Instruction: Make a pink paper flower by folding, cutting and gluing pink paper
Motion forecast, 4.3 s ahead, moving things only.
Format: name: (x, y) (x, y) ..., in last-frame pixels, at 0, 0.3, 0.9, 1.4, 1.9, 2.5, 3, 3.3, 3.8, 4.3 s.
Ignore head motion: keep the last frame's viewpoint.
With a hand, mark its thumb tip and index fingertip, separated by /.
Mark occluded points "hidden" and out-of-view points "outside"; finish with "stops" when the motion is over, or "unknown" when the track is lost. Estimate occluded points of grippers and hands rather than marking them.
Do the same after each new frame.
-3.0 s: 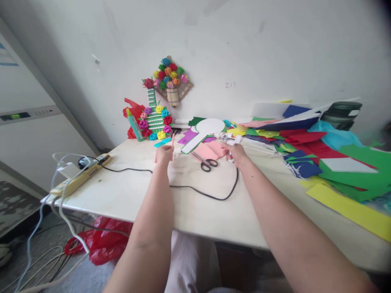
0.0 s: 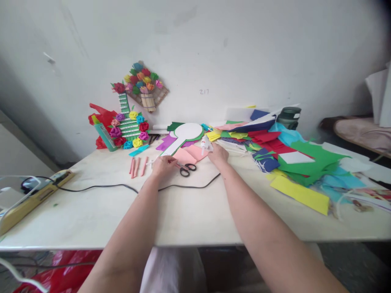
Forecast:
white hot glue gun: (206, 145) (199, 142) (180, 145) (173, 146) (177, 147) (180, 146) stops
left hand: (176, 161)/(176, 162) (179, 158)/(178, 160) (187, 153)/(187, 160) (185, 149)/(181, 157) (188, 151)/(186, 157) (191, 151)/(188, 158) stops
right hand: (210, 151)/(210, 146) (201, 148)/(203, 140) (185, 153)/(185, 142) (184, 154)/(181, 147) (229, 151)/(228, 149) (220, 144)/(217, 143) (218, 145)/(215, 144) (213, 147)/(211, 146) (209, 151)/(208, 148) (225, 145)/(224, 143)

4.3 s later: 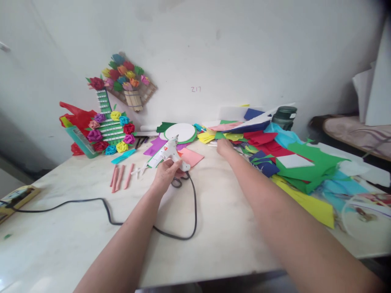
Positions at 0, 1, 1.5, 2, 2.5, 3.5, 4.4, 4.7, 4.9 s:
white hot glue gun: (172, 152) (173, 152) (172, 154) (156, 152) (154, 152) (154, 160) (203, 153) (209, 156) (212, 157)
bunch of white paper sticks: (213, 144) (211, 133) (220, 138) (205, 137) (182, 145) hidden (177, 151) stops
left hand: (184, 159)/(181, 167) (184, 159)/(182, 168) (184, 159)/(182, 167) (173, 155)/(171, 163) (172, 156)/(170, 165) (176, 156)/(174, 165) (171, 162)/(171, 169) (165, 166)/(163, 167) (165, 168)/(163, 166)
right hand: (220, 147)/(218, 145) (216, 139)/(216, 137) (216, 144)/(216, 142) (204, 144)/(206, 143) (184, 151)/(186, 146) unknown

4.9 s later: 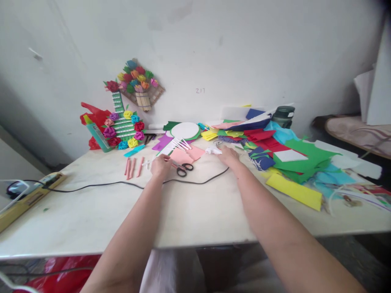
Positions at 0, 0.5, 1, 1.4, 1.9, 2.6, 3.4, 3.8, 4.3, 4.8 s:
black-handled scissors: (183, 168) (183, 168) (183, 168) (181, 169) (182, 169) (191, 163) (202, 152) (206, 151) (202, 153) (201, 155)
right hand: (216, 154)/(221, 151) (219, 156)/(223, 152) (214, 154)/(220, 151) (183, 168)/(185, 164) (185, 171)/(183, 167) (194, 165)/(190, 161) (201, 158)/(201, 151) (206, 156)/(206, 149) (202, 154)/(204, 151) (202, 158)/(203, 157)

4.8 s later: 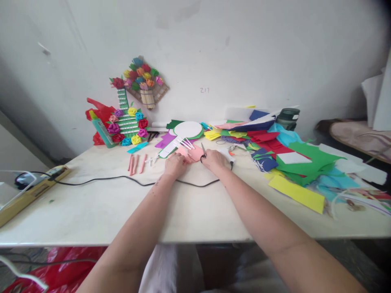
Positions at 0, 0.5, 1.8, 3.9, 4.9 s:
black-handled scissors: (204, 154) (203, 156) (199, 162) stops
pink paper sheet: (191, 154) (188, 151) (185, 146) (170, 147) (173, 151)
left hand: (186, 162)/(186, 162) (183, 153)/(184, 153) (182, 157)/(183, 151) (163, 149)/(166, 151) (165, 144)/(167, 151)
right hand: (205, 157)/(206, 156) (204, 160)/(204, 158) (187, 162)/(183, 157) (186, 158)/(187, 155) (195, 145)/(194, 144)

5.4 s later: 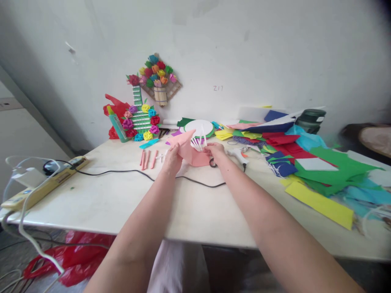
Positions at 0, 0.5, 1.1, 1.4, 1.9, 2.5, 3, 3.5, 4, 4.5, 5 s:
pink paper sheet: (186, 148) (190, 149) (188, 144) (189, 140) (191, 151) (193, 153) (196, 154) (198, 150) (197, 154) (192, 163) (192, 163)
bunch of white paper sticks: (199, 143) (201, 144) (203, 142) (206, 142) (206, 139) (204, 136) (203, 137) (203, 132) (201, 138) (196, 143) (196, 142)
left hand: (180, 142)/(183, 142) (185, 144)/(189, 144) (181, 134)/(182, 137) (181, 130)/(181, 132) (187, 144)/(187, 147) (188, 155)/(186, 160) (188, 159)/(190, 161) (187, 153)/(187, 155) (185, 157)/(187, 144) (189, 143)/(190, 143) (188, 145)/(188, 149)
right hand: (205, 147)/(205, 144) (201, 150)/(202, 145) (203, 149)/(203, 145) (208, 150)/(209, 144) (208, 149)/(205, 145) (209, 151)/(205, 145) (206, 146)/(205, 145) (210, 149)/(208, 145) (210, 144)/(208, 145) (199, 148)/(198, 148) (207, 141)/(207, 143)

